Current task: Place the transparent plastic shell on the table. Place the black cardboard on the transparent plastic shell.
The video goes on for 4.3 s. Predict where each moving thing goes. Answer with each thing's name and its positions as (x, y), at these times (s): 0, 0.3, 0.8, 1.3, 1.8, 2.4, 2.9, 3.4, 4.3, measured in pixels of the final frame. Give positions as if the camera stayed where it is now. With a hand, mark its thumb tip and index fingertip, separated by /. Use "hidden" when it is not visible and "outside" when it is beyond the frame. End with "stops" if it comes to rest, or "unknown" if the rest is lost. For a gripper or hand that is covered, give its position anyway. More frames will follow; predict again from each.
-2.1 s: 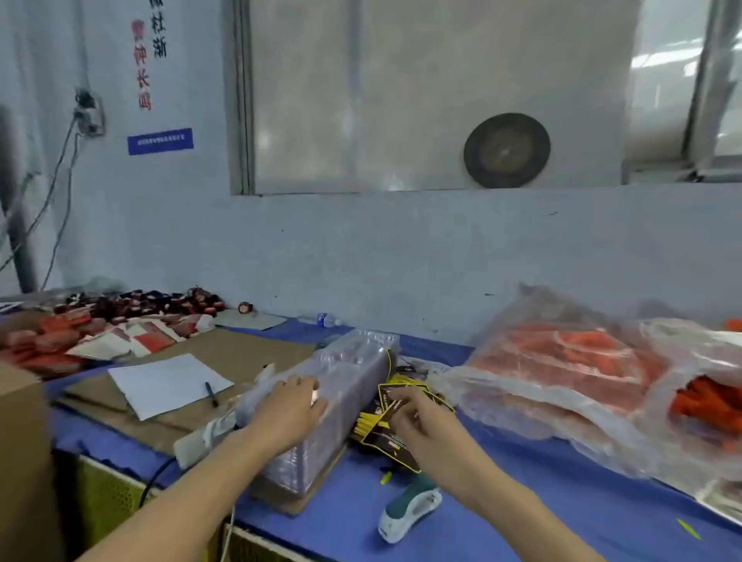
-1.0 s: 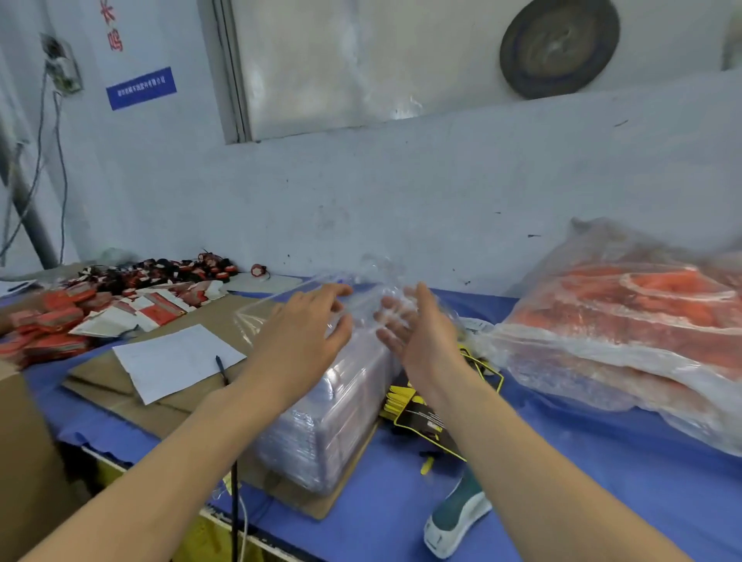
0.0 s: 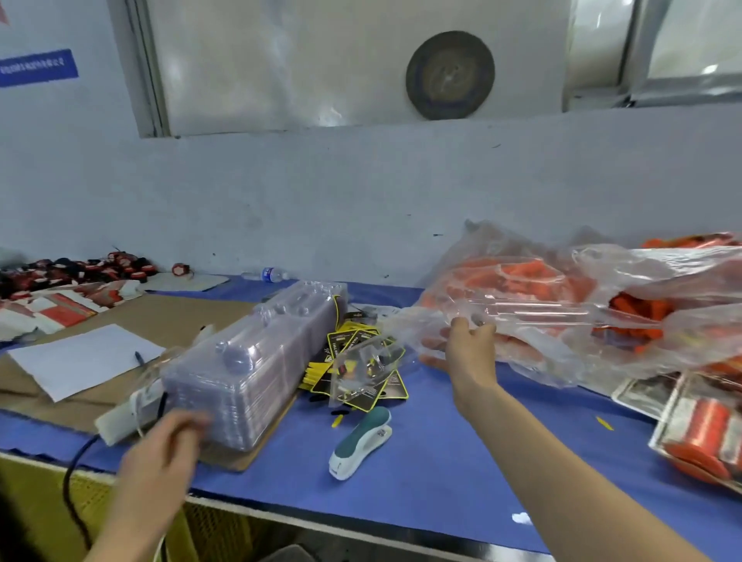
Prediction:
transparent plastic clamshell: (475, 330) (499, 363) (549, 421) (538, 434) (523, 440) (545, 441) stops
black and yellow cardboard insert: (365, 373) (365, 373) (365, 373) (365, 373) (361, 363) (417, 313) (468, 369) (467, 373) (461, 429)
left hand: (210, 419)/(231, 412) (420, 390)/(428, 356) (455, 383)/(451, 384) (389, 355)/(383, 350) (382, 391)/(356, 366) (418, 331)/(424, 323) (414, 324)/(448, 348) (424, 363)/(433, 356) (380, 414)/(431, 417)
right hand: (461, 325)/(465, 317) (507, 356)/(512, 353) (542, 375)/(534, 358) (478, 385)/(470, 378) (453, 394)/(445, 378) (502, 345)/(514, 322) (543, 354)/(529, 353) (547, 379)/(532, 365) (540, 416)/(529, 422)

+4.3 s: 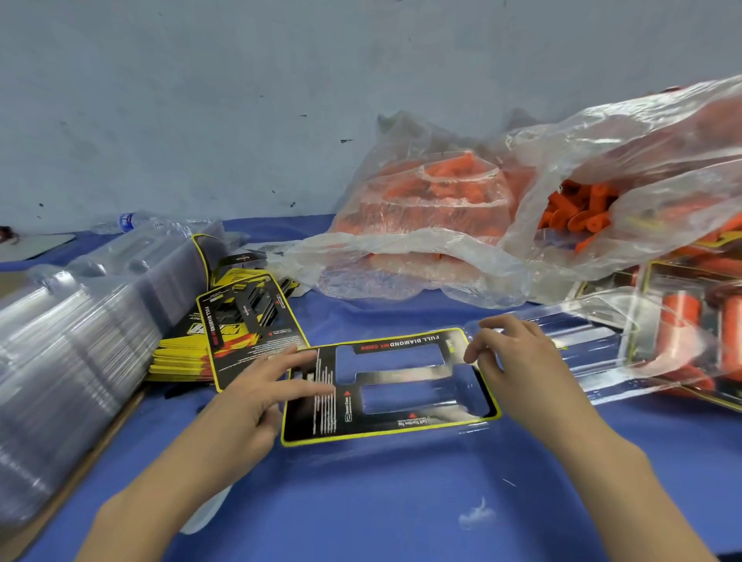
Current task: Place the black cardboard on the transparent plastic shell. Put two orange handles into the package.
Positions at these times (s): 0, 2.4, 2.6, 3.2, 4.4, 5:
orange handle grip: hidden hidden (415, 253) (418, 284) (395, 355) (396, 361)
right hand: (485, 355)/(472, 365) (508, 258)/(494, 249) (504, 261)/(491, 251) (446, 304)/(436, 282) (454, 348)/(446, 325) (460, 339)/(454, 314)

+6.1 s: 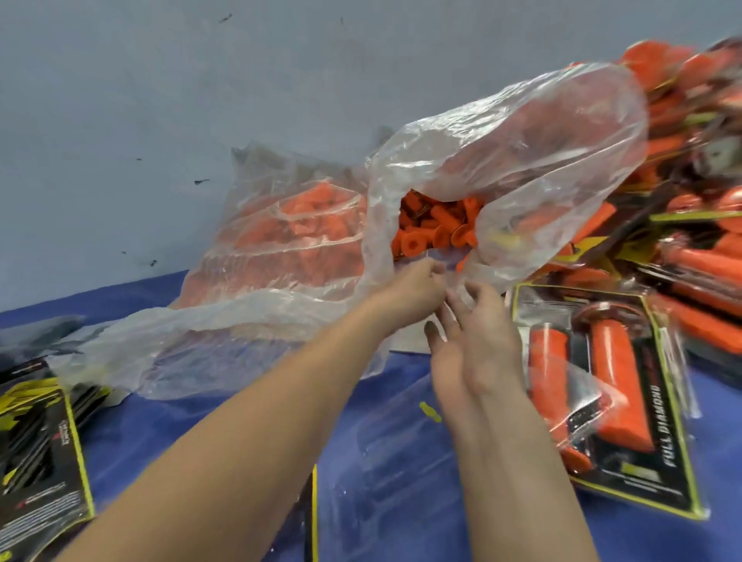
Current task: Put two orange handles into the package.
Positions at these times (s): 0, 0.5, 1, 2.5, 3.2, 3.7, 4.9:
orange handle grip: hidden hidden hidden (206, 513) (206, 513) (206, 513) outside
orange handle grip: hidden hidden (450, 205) hidden hidden outside hidden

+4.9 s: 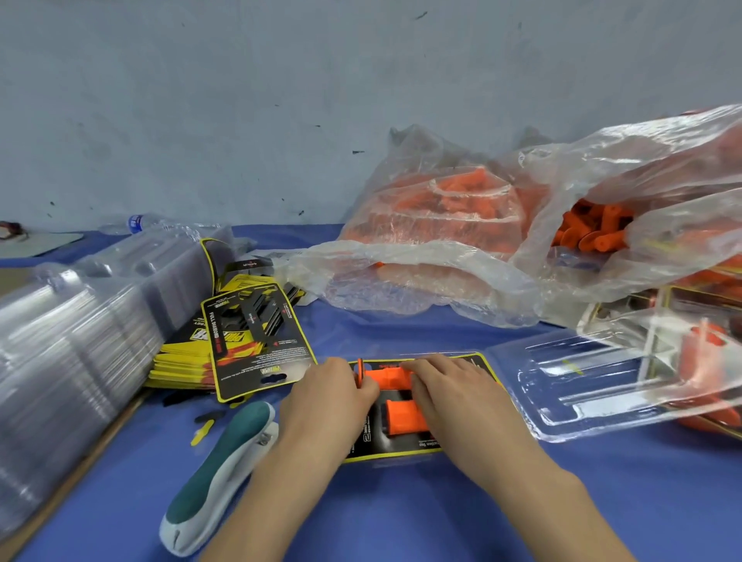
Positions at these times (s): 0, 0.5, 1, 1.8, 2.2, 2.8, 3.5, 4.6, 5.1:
transparent plastic clamshell: (504, 394) (504, 394) (530, 387) (433, 386) (434, 383) (440, 382) (434, 409) (433, 428) (432, 394)
black and yellow cardboard insert: (388, 411) (388, 411) (388, 411) (430, 390) (435, 387) (438, 385) (434, 410) (434, 429) (420, 394)
orange handle grip: (388, 378) (445, 385) (445, 385) (465, 391) (474, 391) (480, 387) (436, 398) (427, 419) (437, 424)
orange handle grip: (412, 417) (412, 417) (412, 417) (496, 434) (510, 439) (519, 430) (497, 412) (461, 396) (442, 397)
left hand: (363, 367)/(347, 398) (329, 360)/(324, 364) (361, 385)/(347, 413) (337, 389)/(341, 417) (420, 411)/(415, 397) (402, 435)/(407, 433) (361, 452)/(382, 439) (441, 491)/(449, 490) (425, 443)/(426, 447)
right hand: (413, 373)/(401, 363) (447, 366)/(432, 352) (518, 359)/(515, 320) (476, 449)/(475, 416) (522, 479)/(482, 437) (507, 439)/(510, 441) (511, 433)/(476, 436) (473, 390)/(504, 416) (439, 427)/(438, 422)

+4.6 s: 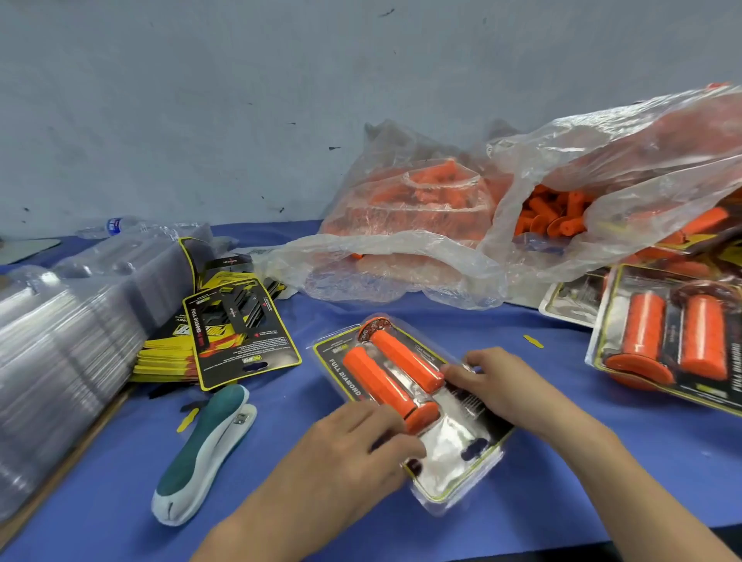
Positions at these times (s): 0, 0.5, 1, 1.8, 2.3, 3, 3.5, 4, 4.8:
transparent plastic clamshell: (412, 408) (407, 375) (414, 373) (421, 376) (420, 372) (403, 368) (389, 371) (388, 371) (380, 369)
black and yellow cardboard insert: (412, 408) (396, 375) (415, 375) (421, 378) (421, 374) (401, 367) (387, 371) (385, 371) (376, 370)
orange handle grip: (380, 382) (383, 380) (417, 384) (435, 374) (442, 360) (419, 355) (402, 352) (403, 353) (394, 349)
orange handle grip: (405, 358) (383, 355) (394, 357) (390, 363) (397, 368) (386, 374) (416, 386) (418, 385) (408, 384)
left hand: (406, 454)/(413, 453) (394, 415)/(395, 418) (351, 412)/(356, 407) (362, 409)/(366, 407) (379, 410)/(378, 414) (412, 434)/(394, 438) (396, 398)/(390, 405) (401, 408)/(387, 412) (386, 403)/(372, 410)
right hand: (440, 366)/(469, 388) (401, 396)/(404, 393) (480, 418)/(469, 413) (434, 438)/(419, 433) (427, 430)/(431, 432) (428, 433)/(423, 436) (472, 410)/(458, 391) (458, 430)/(458, 408) (508, 403)/(477, 401)

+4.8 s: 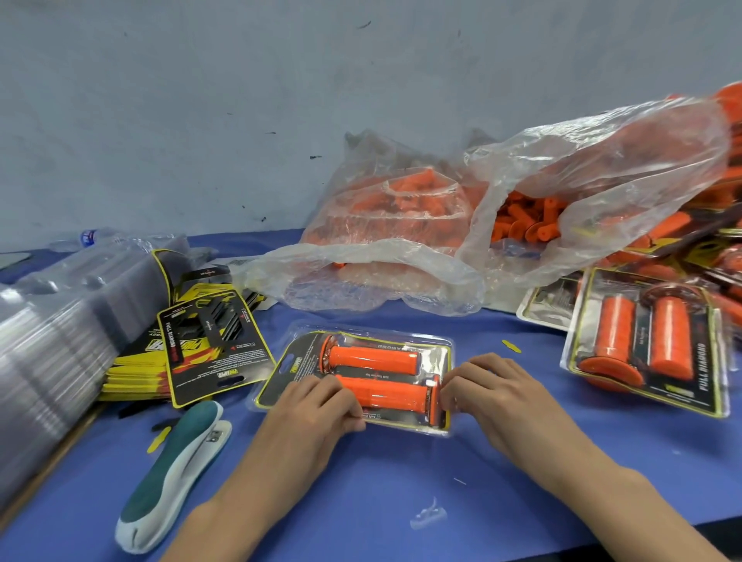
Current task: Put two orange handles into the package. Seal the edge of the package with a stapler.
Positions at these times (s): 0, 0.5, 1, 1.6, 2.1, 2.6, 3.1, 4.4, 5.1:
transparent plastic clamshell: (357, 380) (352, 379) (364, 380) (363, 380) (361, 379) (362, 378) (363, 380) (380, 375) (393, 395)
black and yellow cardboard insert: (355, 380) (350, 379) (362, 380) (360, 380) (359, 379) (359, 378) (360, 380) (377, 377) (390, 398)
orange handle grip: (371, 359) (366, 360) (369, 360) (367, 361) (372, 358) (374, 359) (374, 360) (386, 354) (384, 367)
orange handle grip: (385, 394) (378, 396) (377, 395) (377, 397) (381, 392) (387, 394) (384, 396) (399, 387) (437, 369)
teal and white stapler: (174, 475) (174, 475) (174, 475) (224, 447) (325, 465) (336, 453) (345, 461) (194, 408) (171, 436)
left hand: (362, 414)/(349, 422) (360, 422)/(349, 422) (324, 406)/(310, 410) (258, 412)/(240, 416) (350, 397)/(349, 453) (367, 387)/(382, 433) (374, 397)/(383, 447) (225, 389)/(194, 368) (343, 417)/(348, 428)
right hand: (486, 409)/(454, 409) (400, 432)/(401, 429) (399, 427)/(411, 429) (398, 431)/(385, 426) (402, 427)/(387, 417) (403, 424)/(386, 417) (401, 429)/(384, 418) (433, 418)/(407, 415) (403, 444)/(379, 425)

